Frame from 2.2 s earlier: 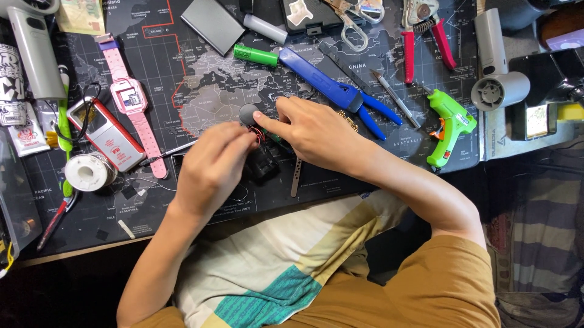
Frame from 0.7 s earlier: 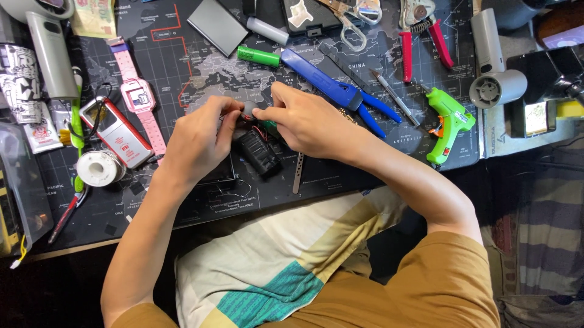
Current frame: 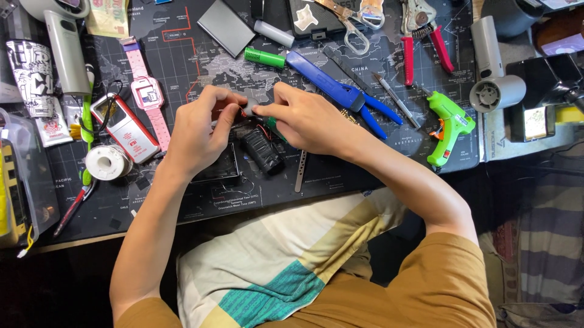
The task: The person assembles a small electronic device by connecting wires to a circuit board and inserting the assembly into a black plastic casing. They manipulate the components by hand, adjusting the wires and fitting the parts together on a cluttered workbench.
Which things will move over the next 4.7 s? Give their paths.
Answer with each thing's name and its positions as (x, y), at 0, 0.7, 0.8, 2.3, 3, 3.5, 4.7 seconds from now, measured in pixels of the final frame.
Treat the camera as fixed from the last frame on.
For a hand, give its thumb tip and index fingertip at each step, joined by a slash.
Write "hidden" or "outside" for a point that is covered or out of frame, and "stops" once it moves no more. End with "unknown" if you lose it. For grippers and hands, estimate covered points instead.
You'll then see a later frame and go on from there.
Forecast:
small round speaker with red and black wires: (248, 108) (245, 109) (245, 110) (210, 89) (217, 112) (210, 115) (218, 123)
left hand: (236, 103)/(234, 103) (244, 119)/(240, 120) (246, 124)/(241, 124) (217, 95)/(221, 76) (241, 105)/(241, 101) (228, 110)/(230, 105) (244, 114)/(241, 112)
right hand: (282, 116)/(257, 111) (275, 113)/(273, 113) (275, 111)/(274, 111) (243, 95)/(238, 91) (249, 101)/(242, 105) (246, 106)/(244, 104) (254, 111)/(254, 113)

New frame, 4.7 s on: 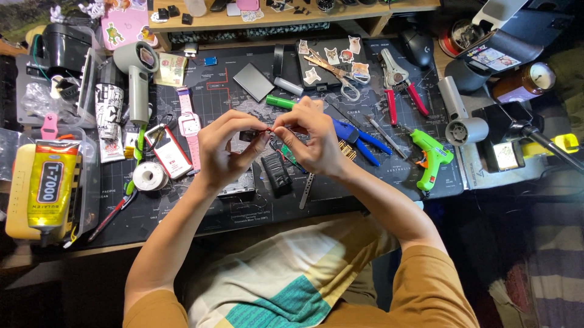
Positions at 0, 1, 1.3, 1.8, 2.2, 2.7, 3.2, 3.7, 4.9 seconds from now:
small round speaker with red and black wires: (248, 136) (253, 138) (270, 151) (258, 149) (267, 151) (267, 150) (271, 144) (264, 148) (268, 151)
left hand: (268, 131)/(266, 128) (267, 136)/(269, 131) (262, 138)/(268, 136) (259, 140)/(263, 144) (262, 139)/(261, 143) (262, 140)/(261, 142) (264, 137)/(262, 137) (260, 140)/(259, 143) (259, 140)/(256, 147)

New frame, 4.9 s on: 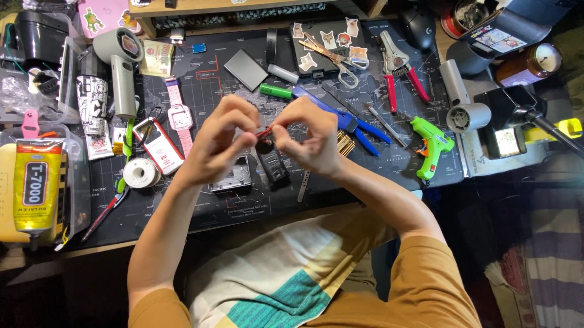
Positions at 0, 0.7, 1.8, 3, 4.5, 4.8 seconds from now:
small round speaker with red and black wires: (265, 145) (272, 136) (257, 121) (251, 122) (239, 116) (247, 120)
left hand: (254, 134)/(252, 141) (257, 132)/(269, 92) (254, 118)/(263, 124) (258, 118)/(256, 119) (236, 105)/(243, 110) (256, 118)/(261, 116)
right hand: (273, 126)/(272, 129) (285, 117)/(282, 117) (272, 111)/(263, 116) (262, 116)/(263, 115) (267, 128)/(261, 102) (257, 117)/(260, 110)

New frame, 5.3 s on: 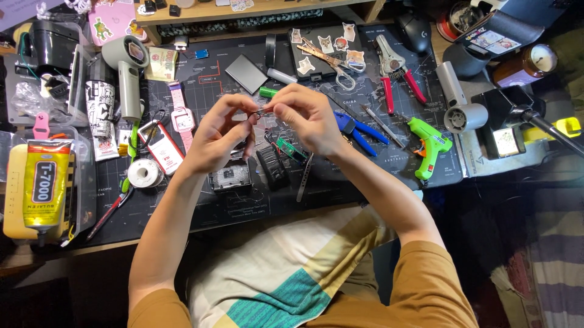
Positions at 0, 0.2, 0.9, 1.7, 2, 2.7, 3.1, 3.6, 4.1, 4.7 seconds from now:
small round speaker with red and black wires: (248, 118) (246, 118) (240, 131) (236, 129) (232, 127) (228, 123) (253, 133) (269, 97) (231, 127) (231, 132)
left hand: (249, 123)/(256, 106) (252, 121)/(261, 99) (262, 130)/(261, 105) (267, 121)/(261, 119) (261, 114)/(257, 115) (247, 112)/(247, 120) (243, 111)/(250, 131) (186, 106)/(211, 94) (259, 129)/(244, 77) (230, 109)/(237, 72)
right hand: (272, 108)/(266, 112) (275, 106)/(269, 108) (282, 104)/(277, 110) (266, 116)/(265, 118) (264, 117)/(258, 114) (261, 117)/(259, 113) (263, 116)/(262, 114) (276, 101)/(277, 98) (272, 114)/(272, 102) (299, 138)/(275, 86)

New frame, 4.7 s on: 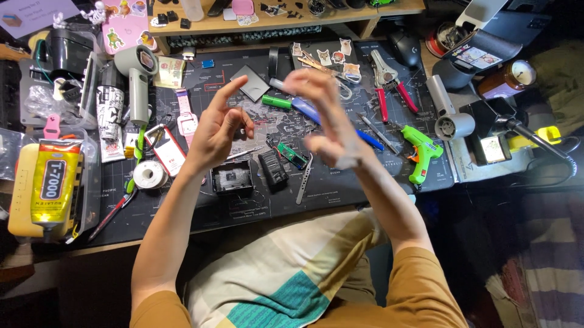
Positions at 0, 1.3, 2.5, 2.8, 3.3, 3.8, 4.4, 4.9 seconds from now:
small round speaker with red and black wires: (237, 133) (225, 138) (212, 127) (220, 124) (272, 123) (264, 115) (252, 110) (268, 104)
left hand: (237, 112)/(244, 78) (228, 130)/(241, 85) (233, 143)/(227, 124) (236, 137)/(236, 123) (260, 131)/(264, 129) (266, 118)/(269, 114) (285, 141)/(277, 136) (279, 139)/(279, 136)
right hand: (303, 136)/(281, 89) (300, 81)/(287, 98) (275, 144)/(274, 153) (279, 141)/(278, 148) (281, 124)/(271, 107) (281, 117)/(274, 107) (280, 118)/(273, 109) (300, 125)/(295, 125)

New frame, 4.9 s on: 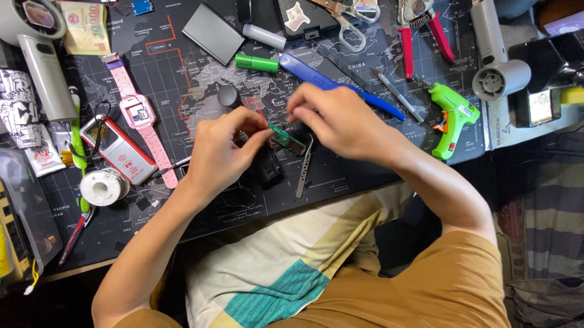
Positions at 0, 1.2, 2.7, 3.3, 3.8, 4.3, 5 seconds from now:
left hand: (269, 130)/(268, 128) (266, 141)/(267, 146) (246, 133)/(250, 133) (243, 141)/(249, 137) stops
right hand: (296, 112)/(289, 111) (304, 144)/(300, 144) (298, 146)/(296, 147) (295, 143)/(296, 141) (289, 142)/(293, 145) (284, 139)/(288, 147) (283, 141)/(288, 145)

